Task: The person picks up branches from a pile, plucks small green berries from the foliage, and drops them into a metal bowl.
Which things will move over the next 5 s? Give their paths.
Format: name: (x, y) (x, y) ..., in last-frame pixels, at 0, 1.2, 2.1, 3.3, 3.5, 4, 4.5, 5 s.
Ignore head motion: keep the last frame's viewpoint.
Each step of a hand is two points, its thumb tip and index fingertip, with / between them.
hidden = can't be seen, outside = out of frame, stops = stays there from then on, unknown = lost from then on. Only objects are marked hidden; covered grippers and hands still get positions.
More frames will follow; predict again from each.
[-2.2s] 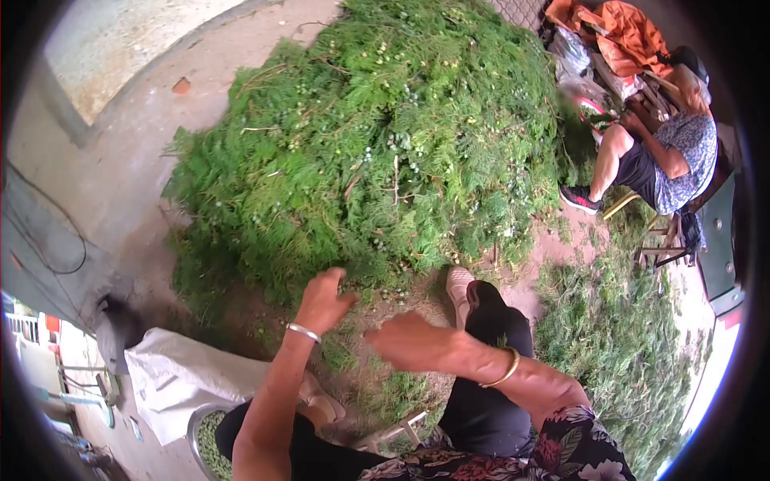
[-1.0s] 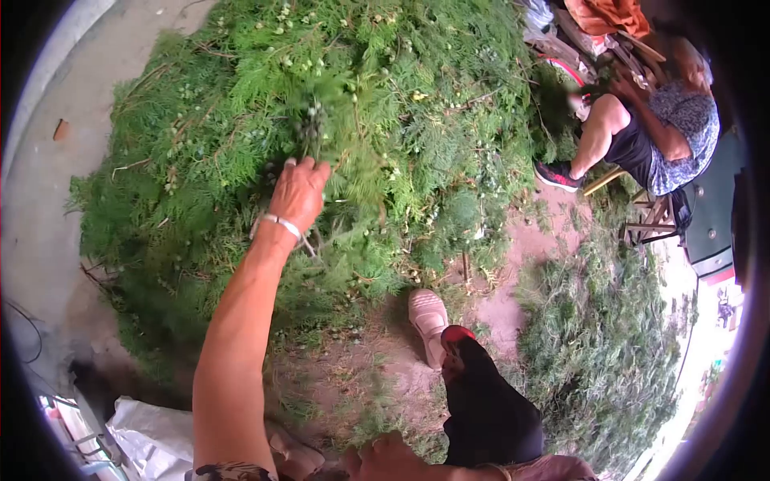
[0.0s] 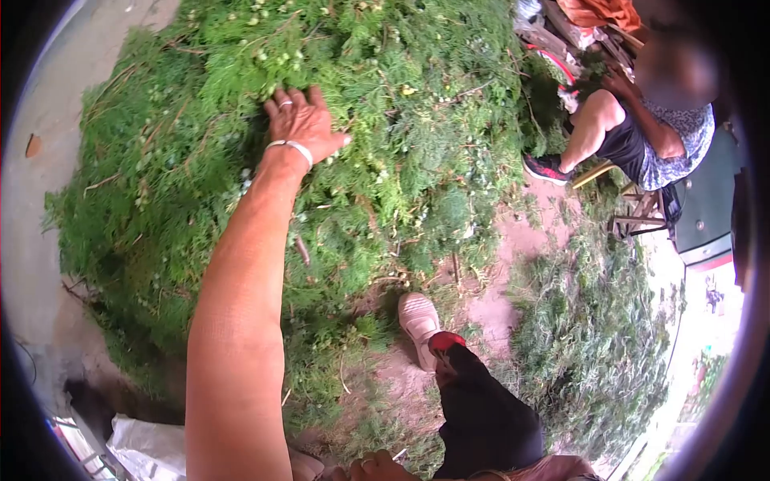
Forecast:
large leafy cypress branch: (331, 102) (365, 184) (309, 279) hidden hidden hidden hidden hidden
long-stemmed cypress branch: hidden hidden hidden (337, 229) (348, 211) (348, 211) hidden hidden
bushy cypress branch: hidden hidden hidden (237, 75) (237, 75) (240, 53) (171, 213) (157, 255)
left hand: (342, 134)/(312, 87) (274, 242)/(280, 233) (246, 256)/(246, 228) (298, 413)/(309, 399) (318, 381)/(326, 364) (265, 92)/(234, 57) (245, 172)/(245, 157) (273, 332)/(275, 291)
right hand: (353, 480)/(356, 463) (339, 472)/(340, 454) outside/(338, 476) outside/(342, 458) outside/(335, 455) (336, 453)/(326, 422) (338, 471)/(323, 443) (339, 477)/(323, 445)

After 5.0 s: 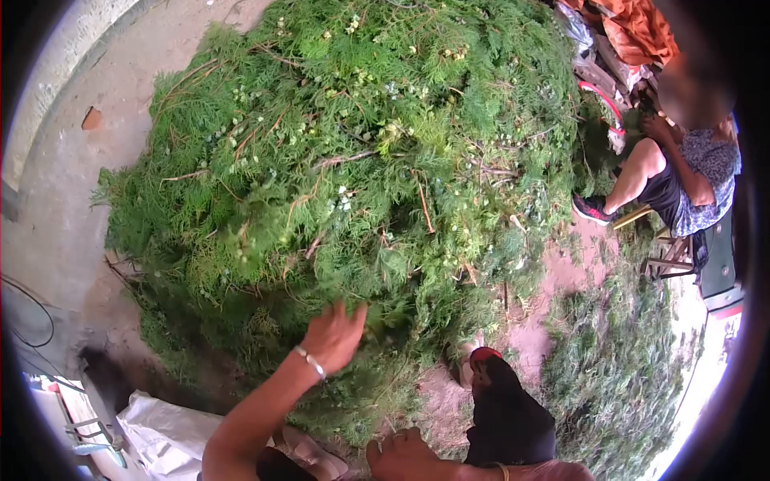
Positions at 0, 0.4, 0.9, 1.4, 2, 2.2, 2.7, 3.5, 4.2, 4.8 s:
small cypress sprig with pale green berries: hidden hidden hidden (467, 250) (467, 250) (467, 250) (456, 210) outside outside outside
cypress branch with berry clusters: (391, 147) (415, 142) (435, 192) (334, 313) (310, 317) (303, 317) (303, 317) hidden hidden hidden
left hand: (350, 338)/(358, 301) (381, 163)/(410, 135) (376, 180)/(407, 167) (327, 396)/(343, 380) (336, 370)/(329, 361) (399, 322)/(393, 301) (452, 239)/(455, 234) (248, 477)/(262, 469) outside/(267, 469) (268, 479)/(239, 457)
right hand: (385, 474)/(377, 444) (373, 458)/(372, 440) (383, 465)/(381, 452) (397, 480)/(391, 470) (422, 471)/(416, 461) (411, 479)/(408, 469) (415, 480)/(412, 456) outside/(329, 460) (294, 472)/(297, 469) (309, 478)/(329, 480)

